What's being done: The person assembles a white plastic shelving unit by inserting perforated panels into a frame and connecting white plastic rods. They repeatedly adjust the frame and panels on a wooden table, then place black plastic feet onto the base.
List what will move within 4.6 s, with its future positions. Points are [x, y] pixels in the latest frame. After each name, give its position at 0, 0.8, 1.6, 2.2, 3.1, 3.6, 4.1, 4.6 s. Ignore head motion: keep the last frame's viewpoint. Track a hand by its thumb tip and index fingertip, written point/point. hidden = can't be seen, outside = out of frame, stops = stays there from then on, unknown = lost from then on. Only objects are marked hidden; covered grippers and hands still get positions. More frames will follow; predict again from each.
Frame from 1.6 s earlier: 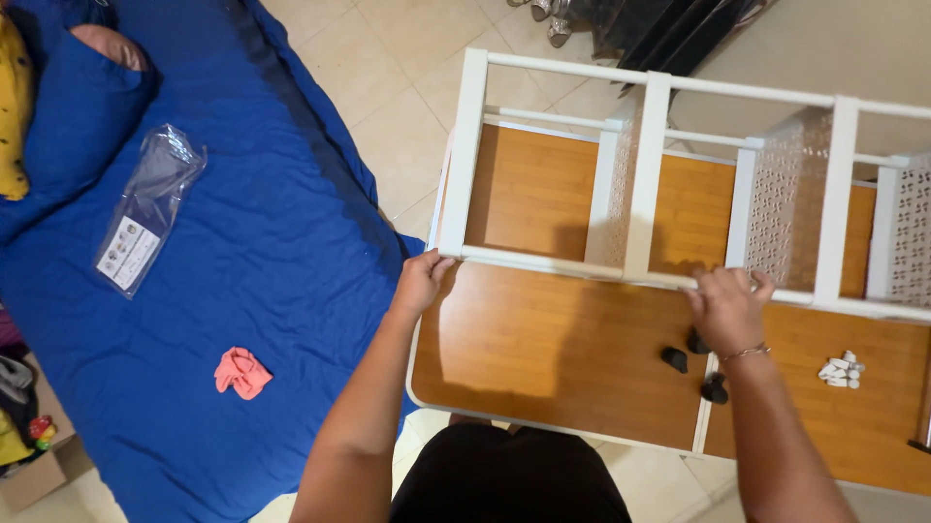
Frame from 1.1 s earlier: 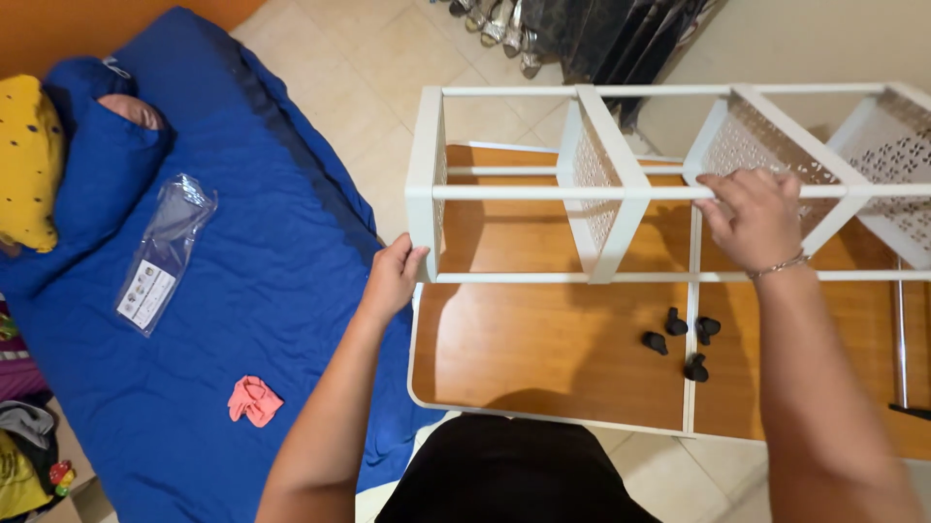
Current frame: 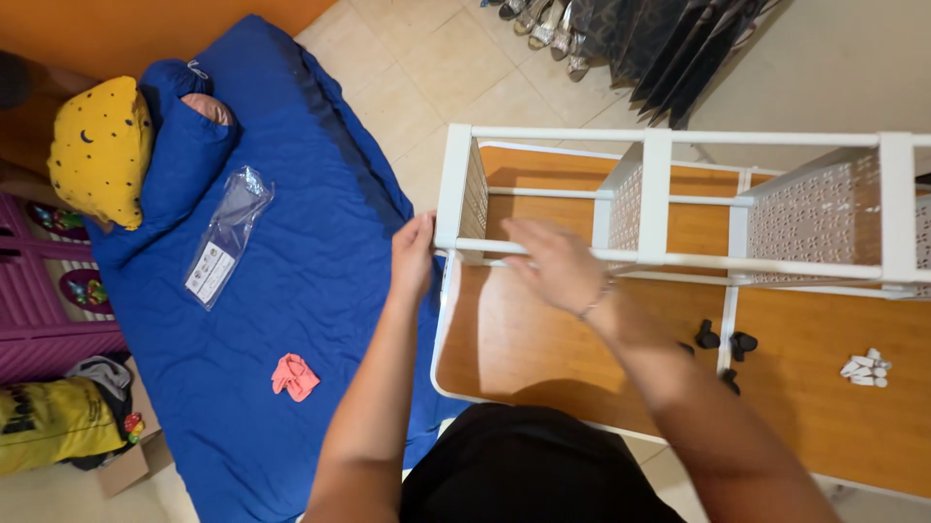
white plastic shelving unit: [698, 211] [681, 206] [717, 209] [705, 215] [682, 197] [683, 183] [713, 198] [708, 182]
left hand: [429, 214]/[445, 210] [443, 232]/[448, 217] [471, 252]/[469, 242] [484, 248]/[470, 246] [436, 208]/[428, 195] [454, 194]/[445, 159] [458, 254]/[459, 234] [521, 389]/[520, 339]
right hand: [519, 254]/[516, 218] [495, 243]/[492, 233] [735, 286]/[772, 232] [724, 285]/[769, 235] [817, 307]/[838, 306] [841, 335]/[885, 339] [831, 221]/[900, 220] [838, 159]/[883, 130]

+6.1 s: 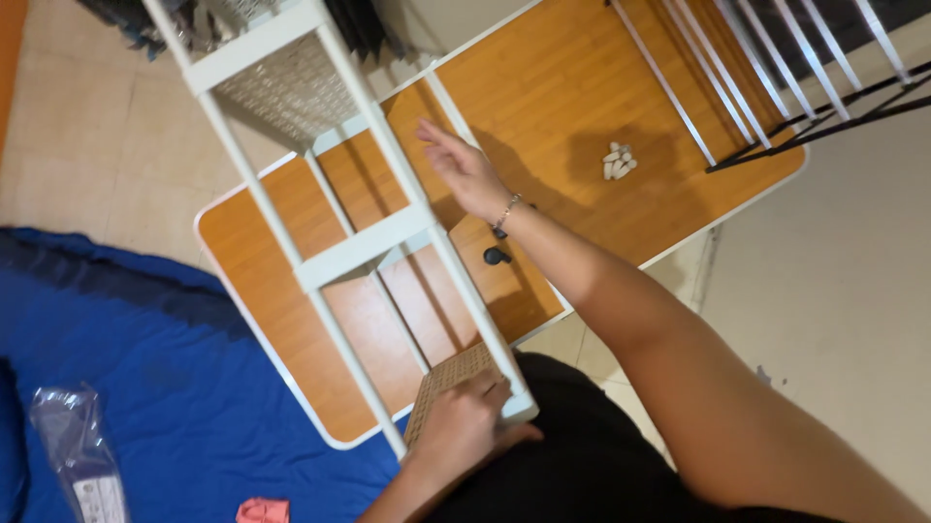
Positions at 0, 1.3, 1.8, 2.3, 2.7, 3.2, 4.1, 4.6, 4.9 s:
white plastic shelving unit: [327, 174] [326, 209] [272, 241] [274, 323] [118, 354] [219, 333] [219, 335] [270, 336] [324, 318]
left hand: [535, 439]/[510, 399] [349, 362]/[340, 342] [266, 322]/[259, 301] outside outside outside outside outside outside
right hand: [433, 164]/[429, 122] [516, 386]/[474, 343] [461, 351]/[427, 269] [364, 66]/[225, 38] outside unknown

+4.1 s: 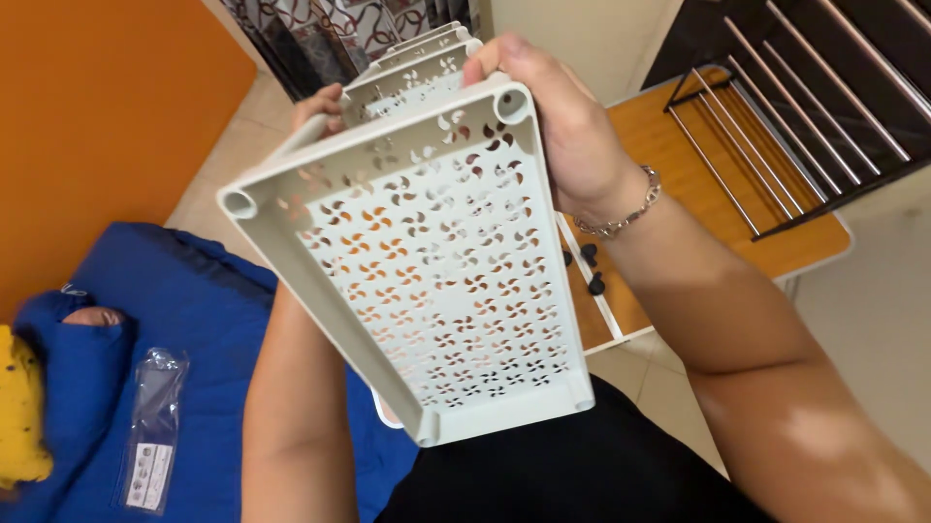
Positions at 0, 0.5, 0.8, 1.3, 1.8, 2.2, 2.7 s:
white plastic shelving unit: [429, 247] [451, 262] [498, 248] [458, 234] [369, 229] [391, 266] [419, 251]
left hand: [330, 122]/[339, 107] [356, 86]/[353, 77] [386, 70]/[377, 73] [339, 83]/[315, 33] [232, 349]/[191, 272] [300, 419]/[287, 287] [345, 398]/[333, 296]
right hand: [517, 49]/[473, 86] [594, 370]/[590, 293] [649, 334]/[638, 293] [659, 337]/[648, 277] [586, 328]/[547, 262] [578, 288]/[534, 233] [682, 282]/[586, 227]

